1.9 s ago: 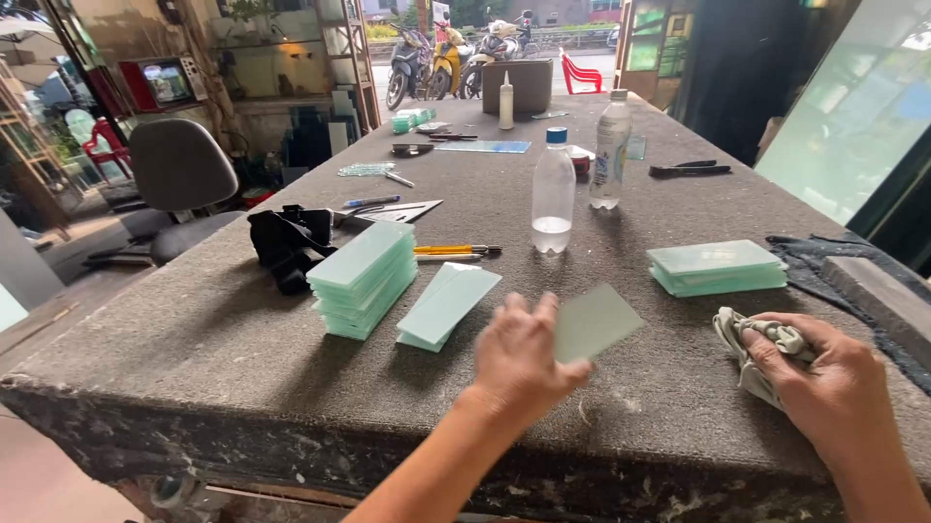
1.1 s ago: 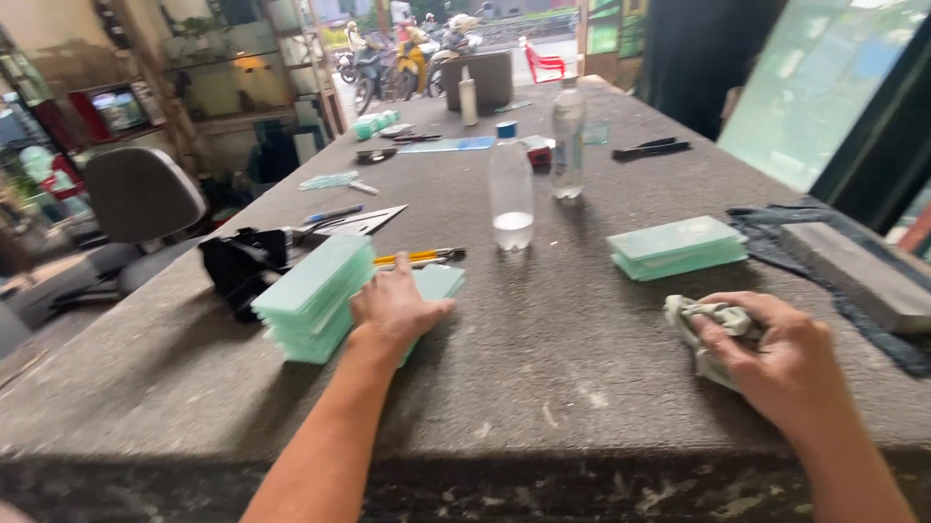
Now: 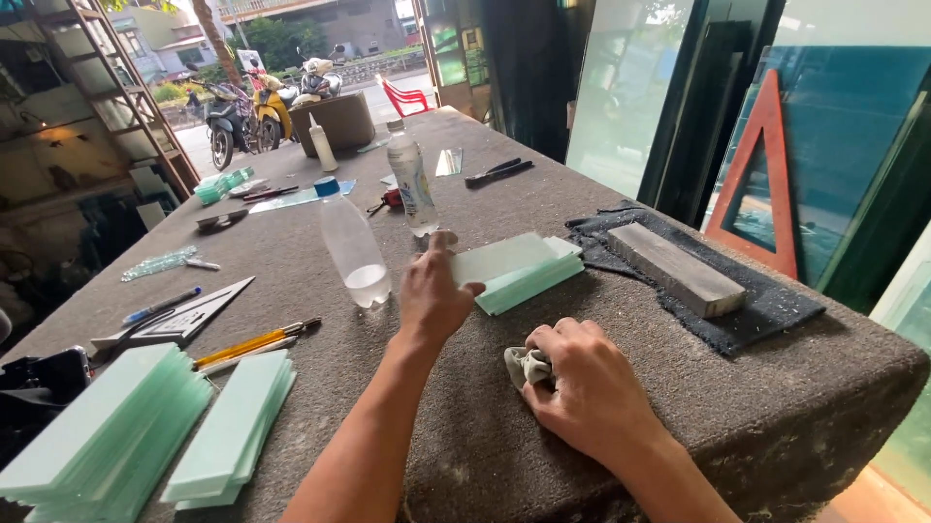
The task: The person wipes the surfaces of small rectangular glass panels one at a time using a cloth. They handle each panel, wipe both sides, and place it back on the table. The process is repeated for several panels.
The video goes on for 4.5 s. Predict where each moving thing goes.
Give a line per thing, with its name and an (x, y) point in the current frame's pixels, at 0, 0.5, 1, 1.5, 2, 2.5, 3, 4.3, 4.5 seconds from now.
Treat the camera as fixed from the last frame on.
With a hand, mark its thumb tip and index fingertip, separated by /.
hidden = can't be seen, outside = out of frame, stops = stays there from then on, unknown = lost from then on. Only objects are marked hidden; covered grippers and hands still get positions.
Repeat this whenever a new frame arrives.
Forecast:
crumpled gray cloth: (529, 368) (537, 344) (465, 370) (481, 347) (432, 397) (499, 344) (429, 381) (571, 327) (574, 336)
small frosted glass panel: (498, 260) (461, 410) (440, 425) (447, 420) (427, 438) (463, 419) (461, 420) (468, 403) (479, 396)
left hand: (483, 289)/(457, 241) (453, 473)/(367, 376) outside/(418, 470) outside/(411, 474) outside/(415, 472) outside/(420, 475) outside (450, 436)/(395, 357) (462, 433)/(410, 353)
right hand: (517, 370)/(535, 368) (536, 337)/(552, 325) (462, 363)/(474, 381) (483, 352)/(490, 348) (432, 396)/(433, 391) (504, 354)/(501, 349) (421, 375)/(434, 378) (570, 316)/(585, 310) (560, 339)/(581, 328)

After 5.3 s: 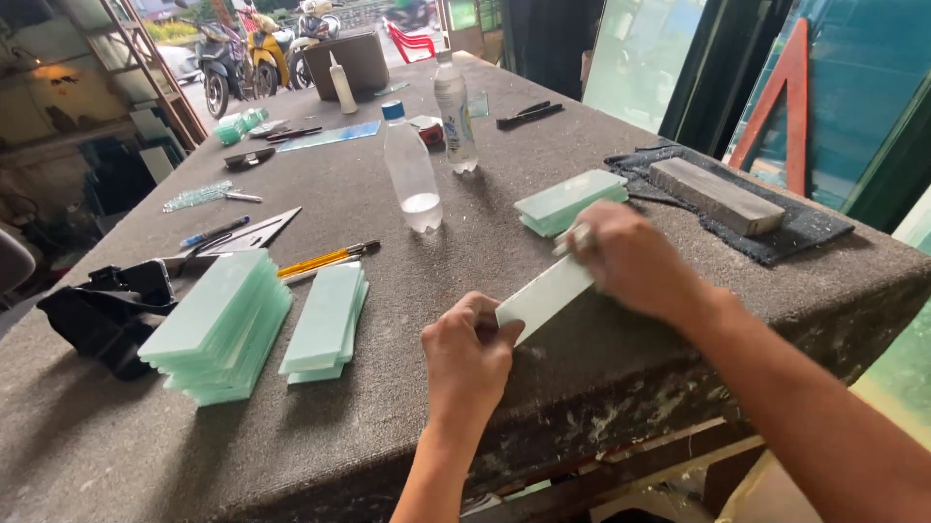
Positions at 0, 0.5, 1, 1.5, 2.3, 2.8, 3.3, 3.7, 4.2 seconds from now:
crumpled gray cloth: (576, 243) (504, 278) (677, 253) (647, 257) (486, 301) (500, 252) (493, 274) (546, 261) (566, 270)
small frosted glass panel: (544, 296) (551, 290) (535, 295) (507, 281) (505, 308) (504, 303) (497, 308) (504, 295) (315, 304)
left hand: (524, 325)/(513, 318) (523, 319)/(514, 345) (503, 302)/(510, 290) (493, 300)/(490, 319) (450, 310)/(472, 336) (450, 303)/(475, 337) (453, 305)/(471, 337) (468, 307)/(473, 331) (282, 314)/(276, 299)
right hand: (572, 234)/(580, 257) (501, 265)/(516, 282) (685, 202)/(686, 216) (662, 208)/(655, 232) (491, 302)/(489, 282) (501, 248)/(510, 248) (494, 264)/(502, 276) (553, 262)/(564, 254) (559, 248)/(569, 253)

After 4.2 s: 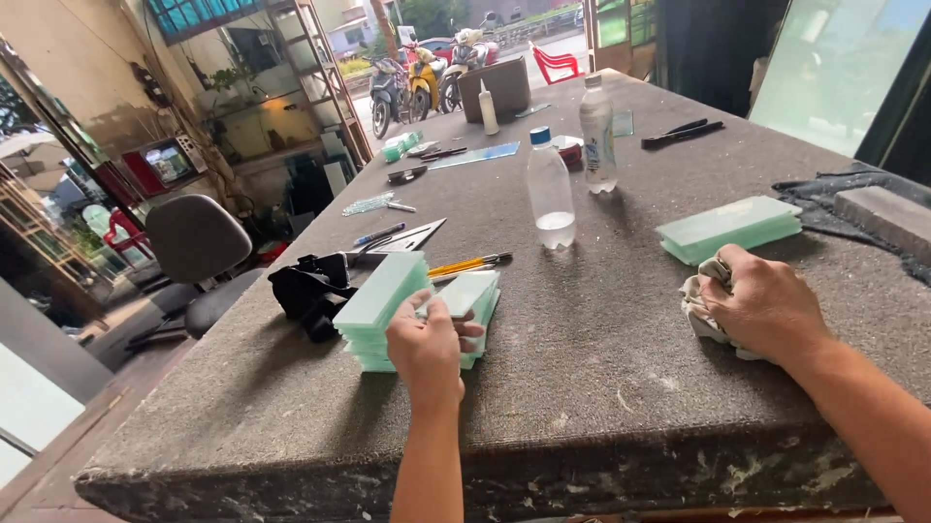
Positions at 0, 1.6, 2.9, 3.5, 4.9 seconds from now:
crumpled gray cloth: (708, 301) (810, 295) (661, 284) (671, 301) (789, 292)
small frosted glass panel: (727, 221) (743, 255) (651, 325) (659, 330) (703, 318)
left hand: (437, 303)/(432, 291) (705, 283)/(691, 240) (642, 347)/(573, 284) (572, 344)/(572, 289) (659, 348)/(618, 323)
right hand: (703, 277)/(715, 284) (810, 305)/(811, 264) (670, 298)/(665, 280) (676, 323)/(656, 292) (785, 307)/(782, 293)

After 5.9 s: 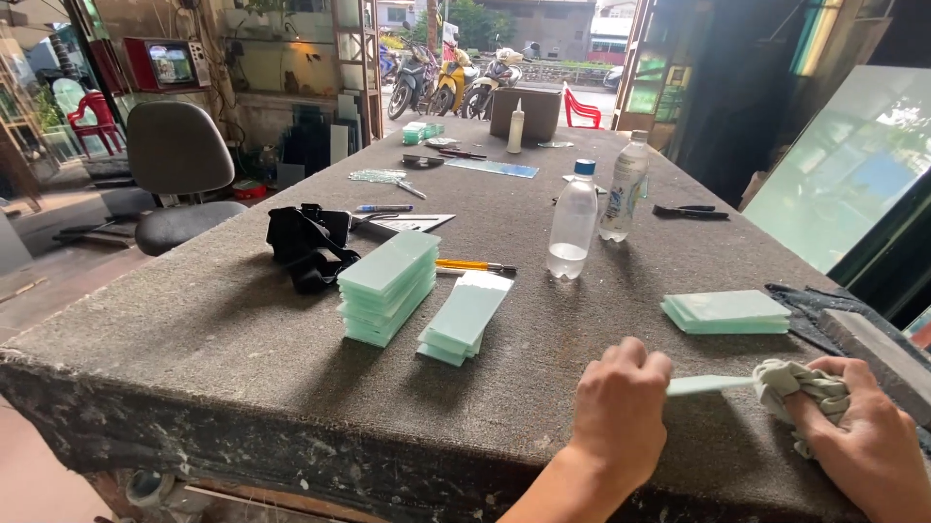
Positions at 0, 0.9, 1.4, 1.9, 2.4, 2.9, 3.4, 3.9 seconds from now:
crumpled gray cloth: (797, 392) (632, 391) (690, 360) (719, 351) (747, 354) (717, 357) (756, 363) (792, 372)
small frosted glass panel: (706, 385) (644, 403) (660, 407) (673, 398) (665, 402) (665, 398) (487, 284) (461, 300)
left hand: (629, 396)/(654, 387) (650, 444)/(614, 394) (672, 469)/(608, 372) (677, 419)/(595, 333) (649, 442)/(615, 336) (652, 432)/(616, 357) (492, 304)/(443, 298) (604, 325)/(577, 288)
right hand: (788, 397)/(812, 374) (646, 404)/(649, 401) (671, 365)/(673, 365) (719, 364)/(723, 352) (741, 346)/(738, 339) (725, 367)/(732, 346) (759, 370)/(779, 382) (800, 394)/(822, 352)

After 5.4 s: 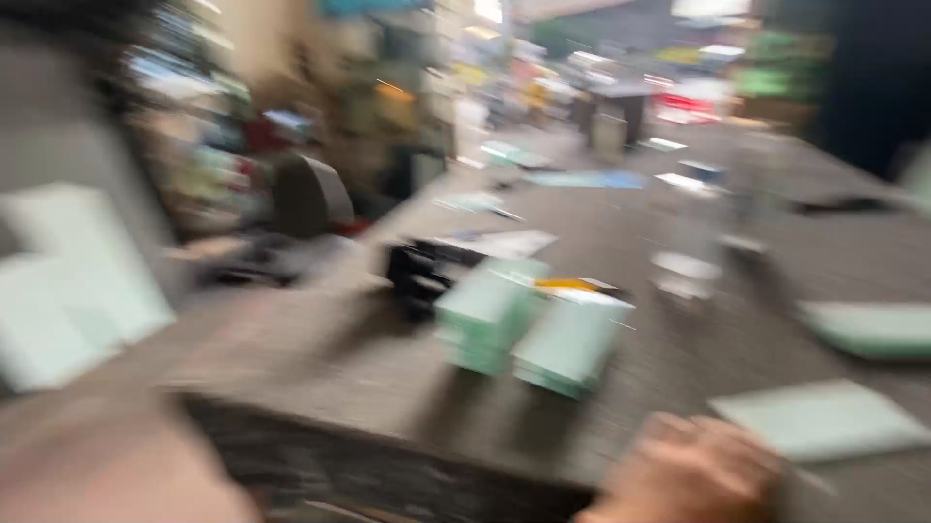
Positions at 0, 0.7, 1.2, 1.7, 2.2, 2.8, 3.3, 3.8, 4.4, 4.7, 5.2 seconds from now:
crumpled gray cloth: hidden (900, 430) (761, 452) outside outside outside (828, 438) (852, 471) outside outside outside
small frosted glass panel: (822, 421) (869, 479) (890, 477) (917, 481) (894, 492) (910, 483) outside outside outside outside outside
left hand: outside/(635, 502) outside/(840, 507) outside outside/(796, 507) outside/(789, 439) outside/(865, 486) outside/(856, 513) outside/(831, 511) (881, 510)/(840, 458) (877, 518)/(829, 430) outside/(868, 495)
right hand: (674, 469)/(672, 466) (893, 441)/(899, 445) (744, 459)/(773, 455) outside (864, 459)/(869, 465) outside (857, 446)/(857, 436) (860, 459)/(870, 463) outside outside outside

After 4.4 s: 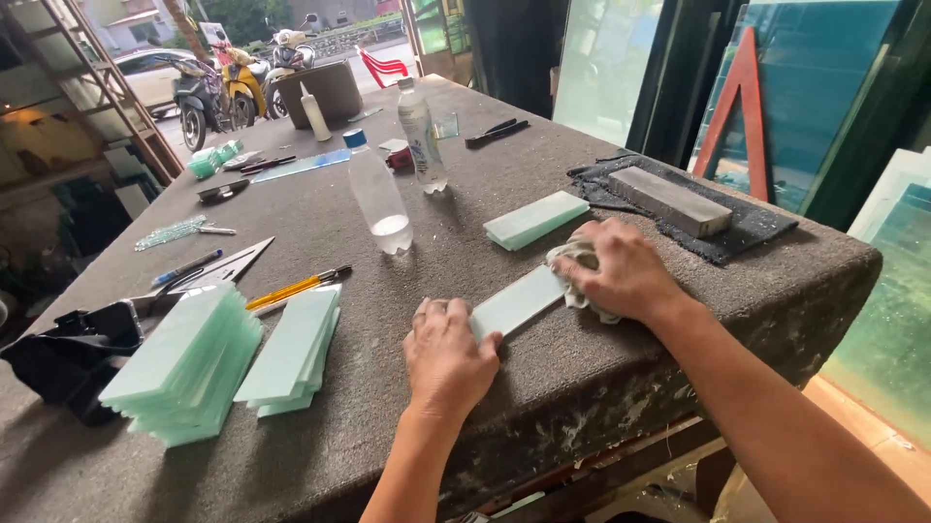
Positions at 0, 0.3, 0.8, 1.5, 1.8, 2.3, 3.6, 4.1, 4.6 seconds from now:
crumpled gray cloth: (577, 273) (566, 278) (618, 273) (485, 339) (469, 351) (491, 333) (599, 277) (568, 271) (609, 257)
small frosted glass panel: (515, 302) (513, 304) (517, 331) (491, 347) (516, 325) (539, 314) (532, 319) (528, 320) (554, 318)
left hand: (498, 339)/(475, 316) (499, 345)/(465, 299) (521, 384)/(479, 336) (486, 374)/(440, 339) (471, 392)/(412, 308) (496, 381)/(431, 311) (503, 374)/(466, 305) (519, 354)/(479, 287) (550, 348)/(518, 290)
right hand: (559, 257)/(578, 246) (559, 281)/(559, 249) (617, 227)/(611, 242) (466, 336)/(476, 326) (459, 354)/(464, 347) (465, 319)/(473, 315) (579, 282)/(588, 270) (556, 276)/(564, 262) (604, 234)/(619, 224)

